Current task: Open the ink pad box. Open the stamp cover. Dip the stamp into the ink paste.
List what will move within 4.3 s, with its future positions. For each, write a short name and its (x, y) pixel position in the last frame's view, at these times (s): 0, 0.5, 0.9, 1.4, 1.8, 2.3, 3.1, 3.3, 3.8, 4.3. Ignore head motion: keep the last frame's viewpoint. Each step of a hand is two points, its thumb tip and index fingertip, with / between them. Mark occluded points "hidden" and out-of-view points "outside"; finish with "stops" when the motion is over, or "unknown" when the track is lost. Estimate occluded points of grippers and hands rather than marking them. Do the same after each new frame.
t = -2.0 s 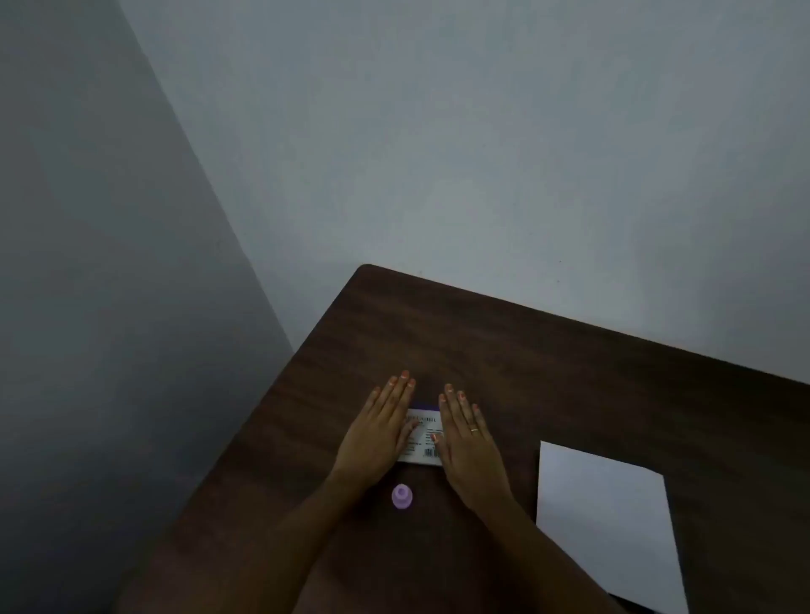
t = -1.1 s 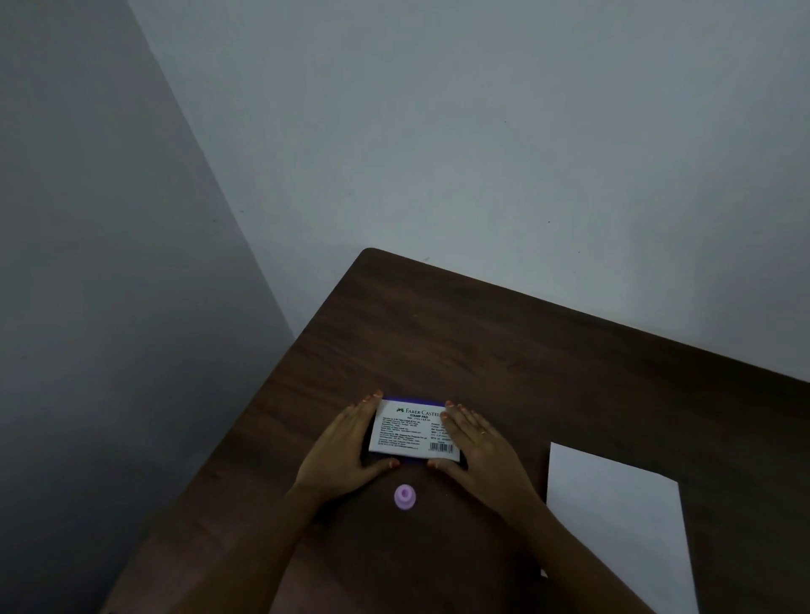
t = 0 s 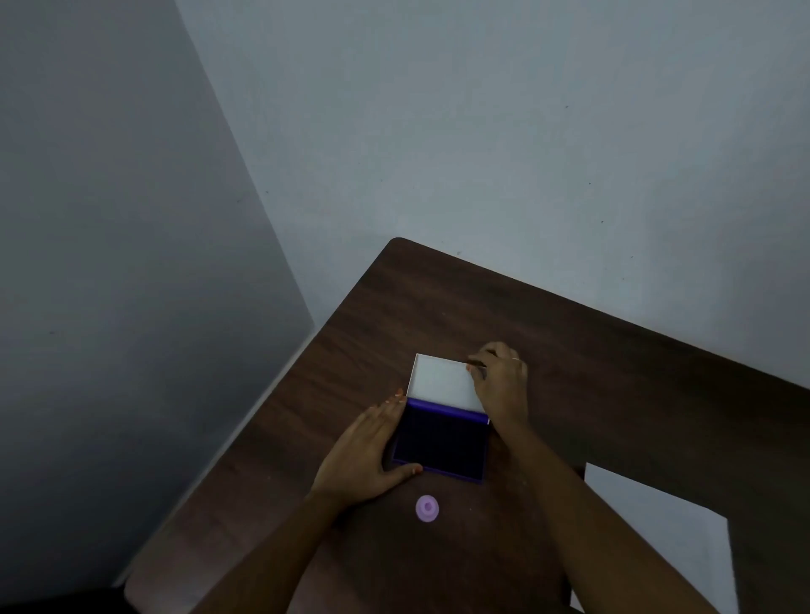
small lilac stamp: (428, 508) (428, 508) (427, 508) (437, 519) (458, 507) (500, 479) (465, 440) (440, 429) stops
round stamp cover with yellow smiley: hidden hidden hidden (425, 535) (443, 516) (438, 539) (446, 541) stops
left hand: (422, 464)/(406, 393) (409, 443)/(401, 395) (383, 458)/(385, 426) (432, 525)/(437, 516) (448, 531)/(449, 511) (447, 547)/(451, 523) (438, 482)/(401, 412) (433, 473)/(399, 410) stops
right hand: (475, 366)/(473, 357) (442, 440)/(435, 429) (410, 518)/(416, 477) (421, 525)/(419, 525) (453, 505)/(445, 508) (501, 489)/(492, 469) (462, 438)/(463, 426) (438, 430)/(437, 416) (432, 433)/(434, 413) (435, 431)/(438, 408)

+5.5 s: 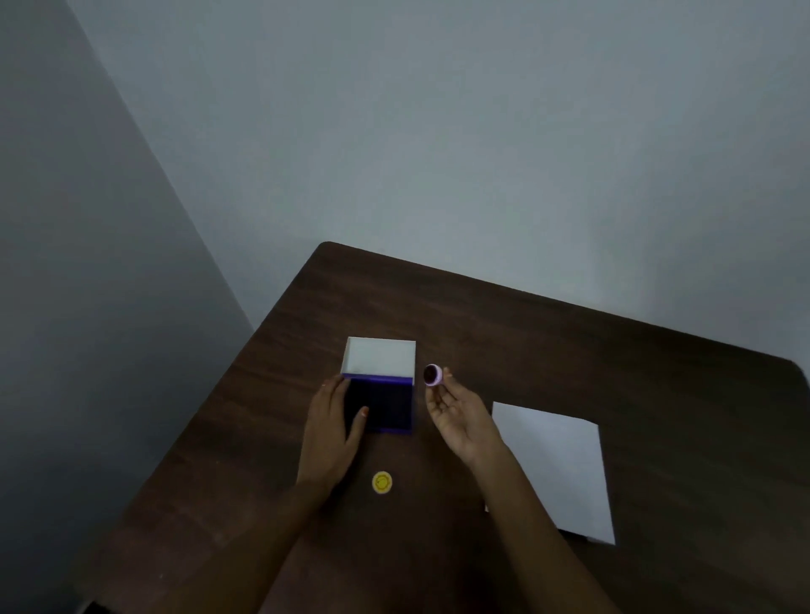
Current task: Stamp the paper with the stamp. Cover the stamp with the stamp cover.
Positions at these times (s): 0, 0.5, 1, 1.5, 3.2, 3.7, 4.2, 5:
small lilac stamp: (434, 376) (611, 401) (617, 430) (594, 431) (647, 434) (673, 438) (676, 433) (441, 435)
left hand: (364, 407)/(348, 373) (597, 492)/(582, 428) (590, 502)/(576, 432) (598, 501)/(571, 425) (596, 500)/(570, 426) (595, 500)/(571, 426) (596, 473)/(574, 402) (402, 490)/(392, 448)
right hand: (435, 375)/(431, 369) (615, 406)/(611, 397) (620, 427)/(618, 425) (589, 427)/(600, 433) (652, 431)/(648, 432) (671, 439)/(673, 442) (674, 433)/(673, 435) (444, 435)/(438, 433)

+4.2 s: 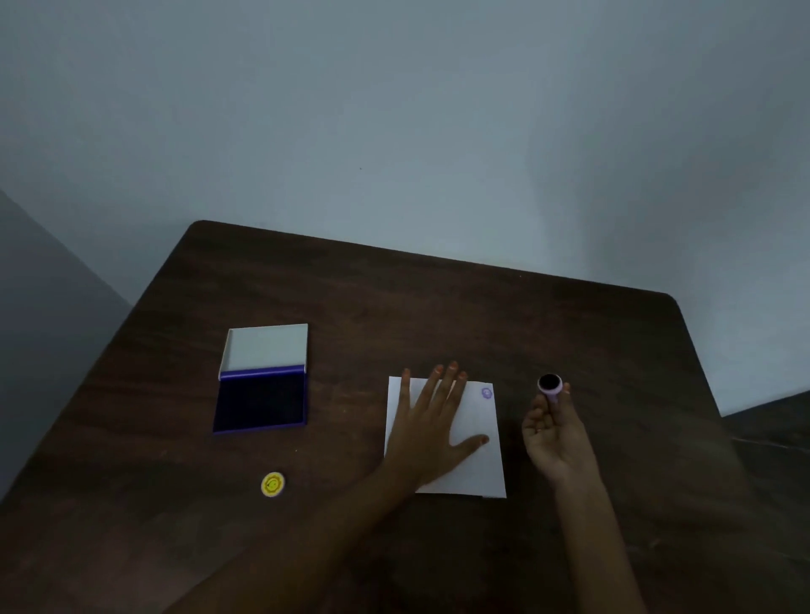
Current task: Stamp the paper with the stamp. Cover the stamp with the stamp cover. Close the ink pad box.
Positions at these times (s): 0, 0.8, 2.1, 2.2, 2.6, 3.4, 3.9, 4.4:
small lilac stamp: (551, 386) (323, 425) (259, 470) stops
round stamp cover with yellow smiley: (272, 484) (274, 481) (240, 483) (242, 484) (249, 474) hidden hidden hidden
left hand: (487, 434)/(464, 366) (292, 487)/(281, 444) (249, 475)/(258, 469) (250, 476)/(260, 469) (224, 463)/(234, 456) (196, 421)/(209, 409) (233, 338)/(222, 330) (217, 336)/(209, 319)
right hand: (550, 385)/(546, 390) (328, 425)/(321, 423) (239, 482)/(255, 458) (243, 475)/(258, 459) (252, 464)/(256, 453) (258, 442)/(261, 419) (284, 339)/(302, 320) (284, 335)/(302, 308)

